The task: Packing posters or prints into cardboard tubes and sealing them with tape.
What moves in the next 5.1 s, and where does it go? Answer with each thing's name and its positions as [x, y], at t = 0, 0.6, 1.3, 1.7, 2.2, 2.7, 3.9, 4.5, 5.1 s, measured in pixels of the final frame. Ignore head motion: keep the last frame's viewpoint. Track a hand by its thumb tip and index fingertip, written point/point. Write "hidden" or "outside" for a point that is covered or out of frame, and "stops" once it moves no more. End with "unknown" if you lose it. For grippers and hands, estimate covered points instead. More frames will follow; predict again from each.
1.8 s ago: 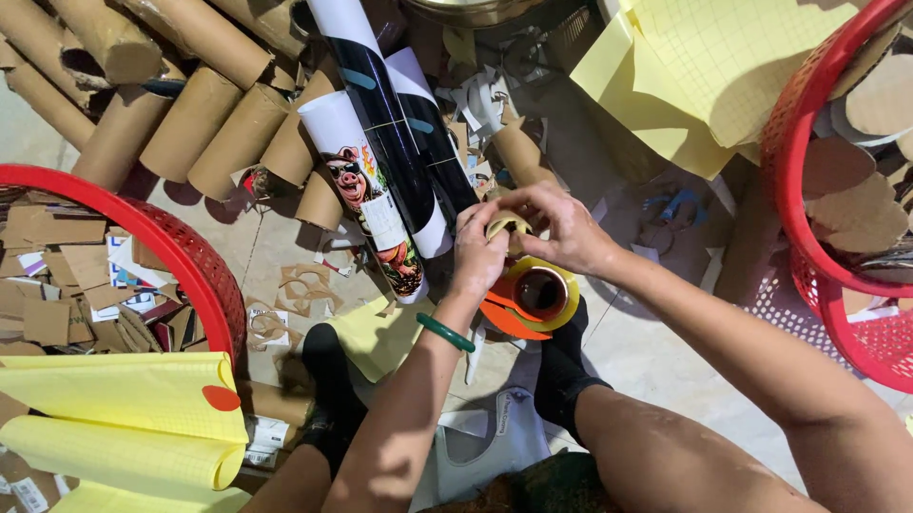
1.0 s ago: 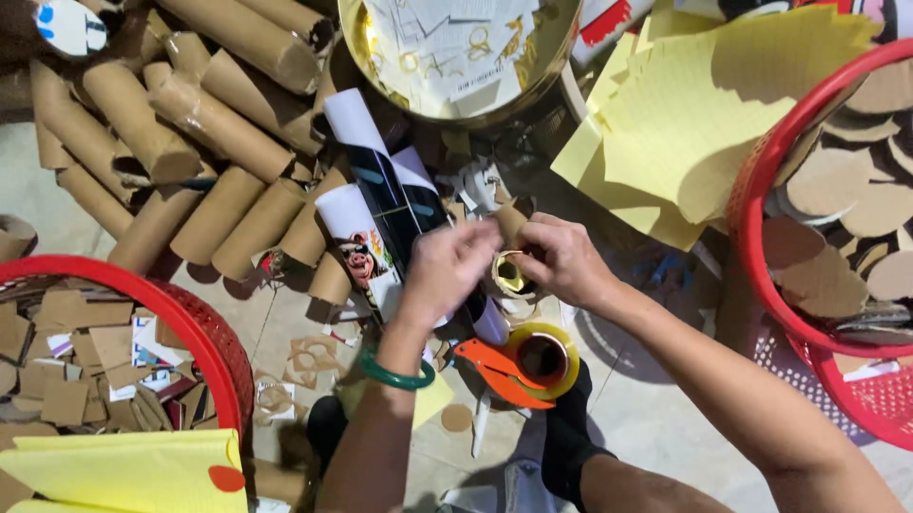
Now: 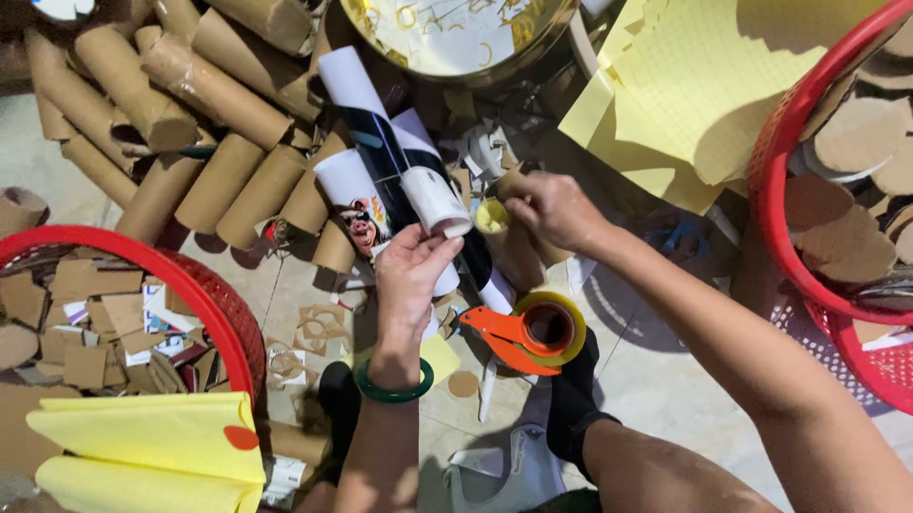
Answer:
brown cardboard mailing tube: [511, 245] [490, 209] stops
white shipping label: [435, 202] [460, 244] [461, 272] [468, 250] [460, 254] [481, 272] [501, 273] [486, 230] [543, 191]
white label backing sheet: hidden hidden hidden hidden hidden hidden hidden [465, 267] [531, 279]
left hand: [448, 237]/[447, 226] [425, 232]/[439, 236] [431, 235]/[433, 235] [465, 248]/[449, 228] [461, 254]/[440, 230] [497, 257]/[488, 240] [493, 252]/[492, 255] [399, 252]/[402, 251] [520, 225]/[508, 211]
right hand: [511, 210]/[511, 199] [489, 265]/[473, 239] [496, 269]/[497, 259] [516, 230]/[509, 243] [517, 261]/[514, 265] [515, 252]/[513, 252] [506, 255]/[513, 244] [557, 218]/[562, 209] [565, 212]/[564, 185]

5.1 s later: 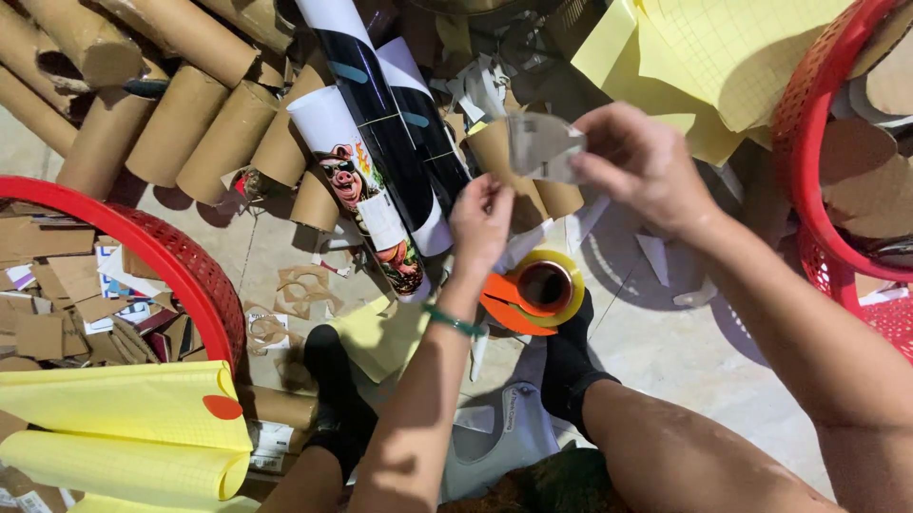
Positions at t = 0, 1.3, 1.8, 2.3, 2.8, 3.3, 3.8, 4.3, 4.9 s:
brown cardboard mailing tube: [506, 174] [502, 200] [498, 209] [527, 235] [527, 227] [543, 194] [590, 233] [612, 220] [777, 206]
white shipping label: [545, 147] [541, 202] [530, 211] [528, 241] [520, 238] [519, 216] hidden hidden hidden
left hand: [513, 186]/[498, 171] [465, 199]/[483, 169] [480, 216]/[487, 176] [484, 218]/[521, 209] [542, 238]/[523, 188] [543, 237]/[519, 178] [556, 235]/[572, 189] [579, 222]/[602, 175] [888, 87]/outside
right hand: [569, 170]/[567, 141] [575, 180]/[581, 170] [564, 192]/[569, 178] [546, 236]/[543, 144] [535, 205]/[556, 145] [549, 209]/[572, 116] [591, 249]/[592, 204] [588, 248]/[607, 184] [728, 213]/[760, 186]

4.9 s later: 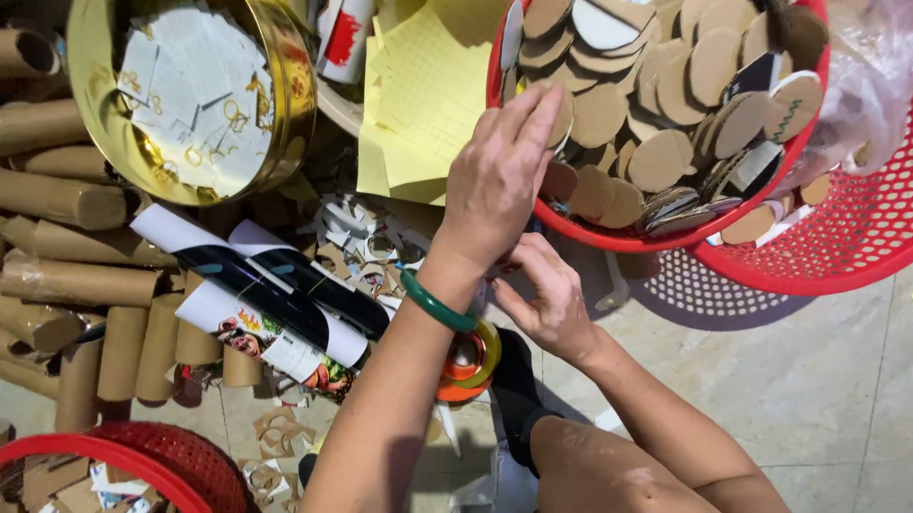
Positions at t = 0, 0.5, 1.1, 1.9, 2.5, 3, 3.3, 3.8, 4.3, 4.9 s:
brown cardboard mailing tube: [499, 274] [477, 318] [414, 310] stops
round cardboard disc: hidden hidden [395, 379] [418, 317] [415, 304] [434, 304] stops
orange tape dispenser with tape roll: [465, 362] [465, 362] [438, 354] [553, 371] [574, 340] [569, 340] [561, 344] [552, 344] [552, 349] [568, 363]
left hand: [545, 149]/[558, 79] [535, 149]/[534, 128] [410, 397]/[383, 356] [436, 334]/[381, 290] [424, 317]/[403, 291] [412, 299]/[412, 293] [417, 300]/[416, 294] [426, 297]/[425, 290] [415, 301]/[411, 287] [407, 316]/[414, 312]
right hand: [496, 279]/[500, 254] [470, 320]/[468, 304] [448, 403]/[407, 353] [569, 402]/[543, 354] [593, 373]/[572, 322] [584, 371]/[565, 323] [572, 376]/[553, 324] [566, 375]/[548, 327] [569, 383]/[548, 330] [589, 407]/[560, 340]

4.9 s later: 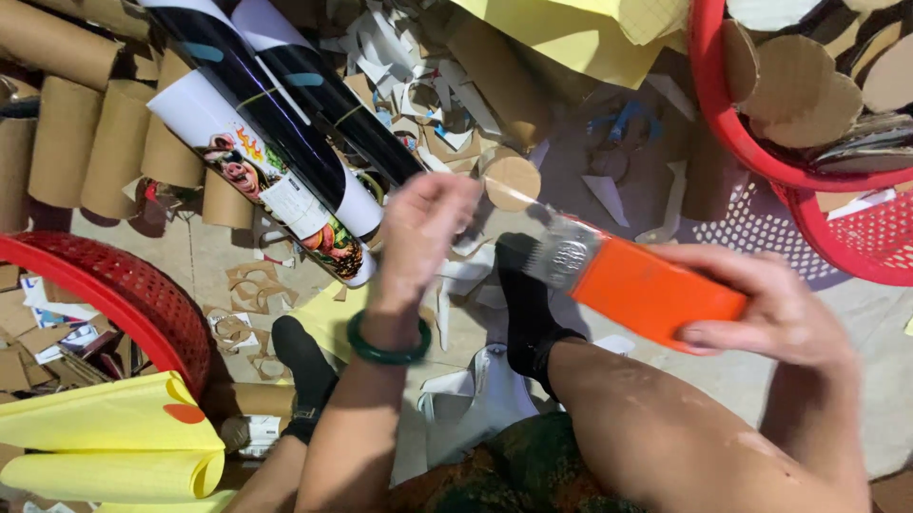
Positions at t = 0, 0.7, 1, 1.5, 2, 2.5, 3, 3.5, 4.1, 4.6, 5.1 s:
brown cardboard mailing tube: [499, 174] [500, 183] [503, 181] [498, 164] [498, 164] [498, 164] [491, 177] [500, 171] [449, 252] [459, 239] [448, 256]
round cardboard disc: [512, 182] [510, 191] [515, 182] [508, 173] [508, 173] [508, 173] [504, 186] [506, 171] [406, 206] [404, 201] [397, 209]
orange tape dispenser with tape roll: [639, 285] [601, 223] [621, 218] [603, 253] [575, 275] [717, 253] [577, 225] [594, 211] [519, 185] [518, 196] [518, 196]
left hand: [465, 189]/[473, 188] [549, 204]/[498, 157] [538, 194]/[522, 150] [469, 180]/[461, 127] [444, 209]/[491, 224] [406, 159]/[412, 156] [478, 143]/[459, 119] [527, 165]/[511, 132] [439, 206]/[435, 178] [444, 195]/[404, 161] [451, 225]/[432, 173]
right hand: [681, 336]/[660, 258] [610, 258]/[616, 201] [598, 273]/[606, 207] [645, 304]/[624, 214] [613, 329]/[588, 246] [733, 308]/[741, 217] [584, 255]/[592, 199] [570, 258]/[581, 197] [516, 231]/[507, 188] [469, 290]/[471, 207] [473, 288]/[454, 232]

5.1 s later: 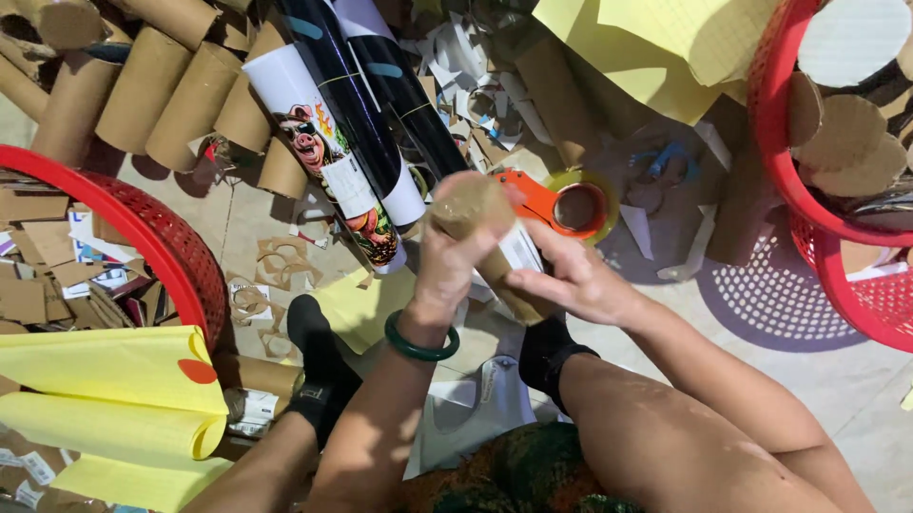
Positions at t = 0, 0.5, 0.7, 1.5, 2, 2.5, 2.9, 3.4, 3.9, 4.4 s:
brown cardboard mailing tube: [496, 252] [503, 249] [513, 262] [487, 239] [475, 241] [485, 264] [461, 277] [447, 277] [447, 277] [462, 287]
white shipping label: [521, 249] [522, 245] [521, 257] [511, 229] [505, 228] hidden hidden hidden hidden hidden
round cardboard disc: [464, 201] [475, 195] [472, 223] [433, 179] [422, 177] hidden hidden hidden hidden hidden
orange tape dispenser with tape roll: [562, 205] [562, 205] [562, 205] [562, 205] [562, 205] [558, 206] [542, 200] [512, 302] [515, 272] [517, 261]
left hand: [500, 226]/[486, 178] [517, 223]/[480, 179] [517, 249]/[481, 164] [492, 211]/[495, 190] [463, 212]/[478, 168] [471, 225]/[493, 217] [475, 258]/[447, 240] [446, 268]/[446, 260] [424, 262]/[429, 258] [440, 254]/[431, 248]
right hand: [509, 288]/[493, 236] [490, 284]/[478, 234] [499, 296]/[484, 246] [506, 292]/[487, 244] [514, 304]/[484, 274] [533, 249]/[547, 186] [563, 250]/[564, 188] [538, 325]/[512, 277] [536, 300]/[514, 250] [536, 285]/[515, 240]

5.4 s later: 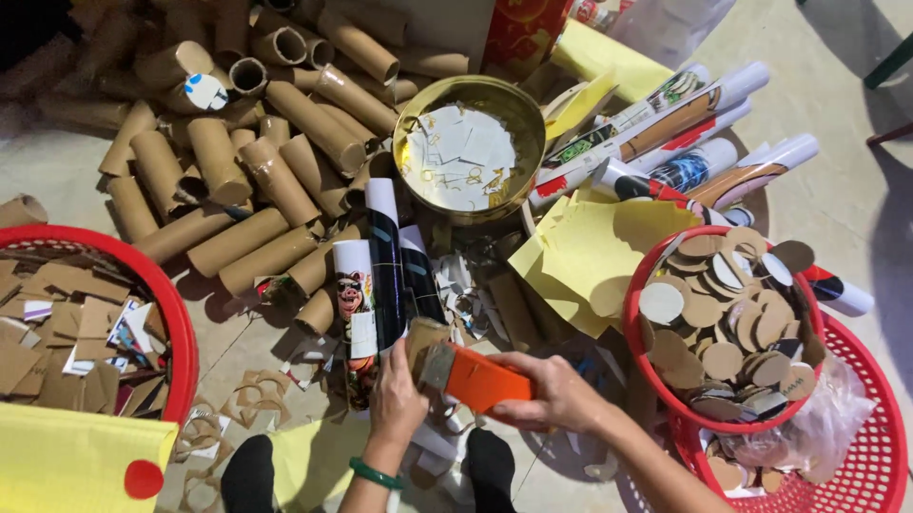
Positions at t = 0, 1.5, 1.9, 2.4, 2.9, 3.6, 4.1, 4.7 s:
brown cardboard mailing tube: [427, 356] [430, 364] [464, 404] [492, 367] [501, 362] [476, 370] [465, 349] [473, 344]
white shipping label: hidden [430, 365] [462, 404] [489, 371] [501, 367] [481, 373] [479, 345] [494, 360]
orange tape dispenser with tape roll: [479, 380] [588, 364] [562, 391] [563, 384] [549, 394] stops
left hand: [419, 389]/[401, 336] [414, 358]/[447, 322] [438, 383]/[495, 376] [490, 379]/[497, 334] [484, 334]/[493, 327] [486, 418]/[466, 379] [452, 355]/[470, 360] [470, 400]/[471, 374]
right hand: [497, 410]/[490, 361] [612, 401]/[594, 336] [570, 443]/[565, 370] [559, 417]/[562, 374] [501, 319]/[511, 265] [498, 302]/[487, 311] [500, 266]/[479, 286] [520, 288]/[504, 277]

